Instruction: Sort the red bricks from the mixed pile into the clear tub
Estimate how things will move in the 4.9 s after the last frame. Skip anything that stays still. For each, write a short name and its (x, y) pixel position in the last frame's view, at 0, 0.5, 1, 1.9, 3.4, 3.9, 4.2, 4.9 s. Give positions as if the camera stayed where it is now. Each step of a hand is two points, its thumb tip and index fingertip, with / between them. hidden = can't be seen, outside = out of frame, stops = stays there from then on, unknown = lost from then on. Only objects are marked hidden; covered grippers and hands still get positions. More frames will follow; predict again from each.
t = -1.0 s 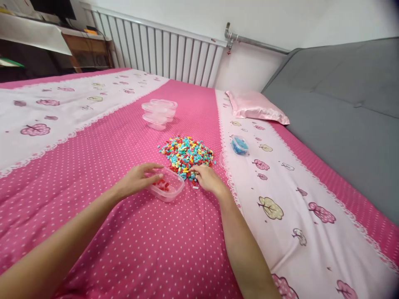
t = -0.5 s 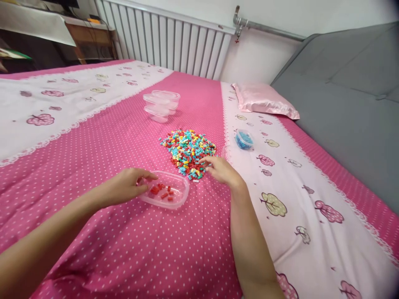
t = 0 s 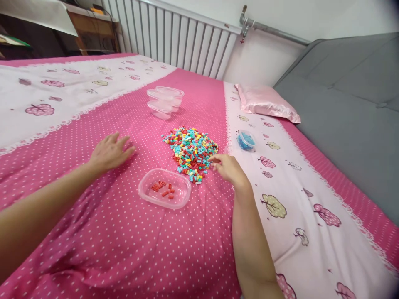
left hand: (135, 148)/(131, 139) (131, 153)/(126, 144) stops
right hand: (214, 165)/(206, 162) (206, 174)/(203, 171) (202, 173)/(199, 172) (201, 183)/(200, 177) (203, 175)/(202, 174) (199, 181)/(195, 176) (199, 180)/(195, 178) (196, 177)/(194, 175)

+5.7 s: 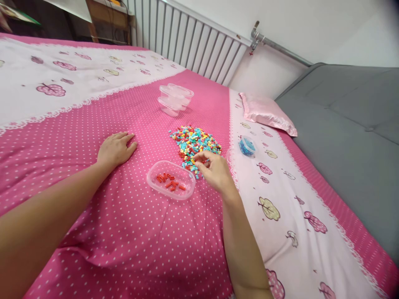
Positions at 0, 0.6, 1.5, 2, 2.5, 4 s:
right hand: (197, 163)/(192, 160) (186, 170)/(185, 166) (185, 168)/(184, 166) (198, 165)/(195, 164) (203, 160)/(201, 159) (204, 170)/(201, 163)

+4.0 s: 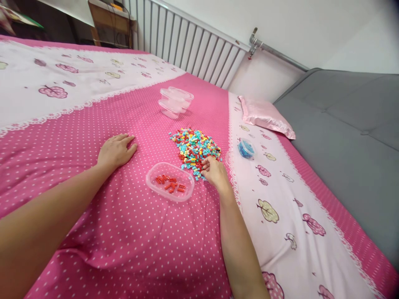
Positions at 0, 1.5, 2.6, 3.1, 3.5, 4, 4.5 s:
right hand: (204, 172)/(201, 165) (205, 175)/(199, 169) (207, 170)/(208, 165) (186, 181)/(182, 172) (214, 165)/(210, 161) (206, 172)/(205, 170) (204, 173)/(204, 174)

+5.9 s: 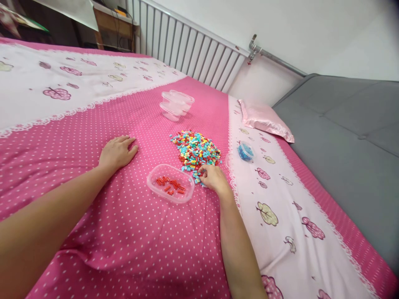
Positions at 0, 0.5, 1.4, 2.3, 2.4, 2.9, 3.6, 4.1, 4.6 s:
right hand: (203, 178)/(198, 174) (200, 170)/(196, 164) (209, 170)/(206, 164) (211, 179)/(209, 176) (212, 180)/(211, 176) (209, 172)/(202, 169) (207, 173)/(206, 175) (205, 179)/(203, 175) (204, 173)/(203, 171)

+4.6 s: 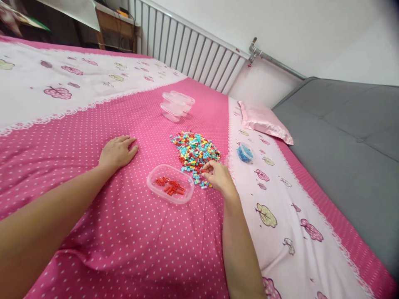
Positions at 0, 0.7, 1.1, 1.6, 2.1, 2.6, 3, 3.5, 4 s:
right hand: (203, 174)/(203, 172) (205, 164)/(200, 158) (207, 172)/(199, 169) (212, 172)/(206, 168) (211, 176)/(203, 169) (205, 176)/(201, 170) stops

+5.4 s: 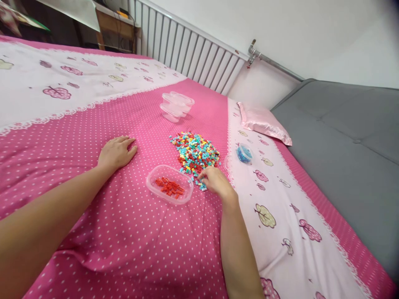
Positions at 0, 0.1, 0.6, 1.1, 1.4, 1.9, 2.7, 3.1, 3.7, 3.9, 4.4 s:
right hand: (204, 180)/(197, 181) (209, 181)/(201, 182) (221, 176)/(215, 173) (209, 176)/(208, 177) (211, 174)/(209, 174) (208, 178)/(200, 176) (204, 171)/(200, 169) (201, 175)/(196, 173) (208, 160)/(211, 157) (213, 158)/(213, 155) (197, 167)/(198, 166)

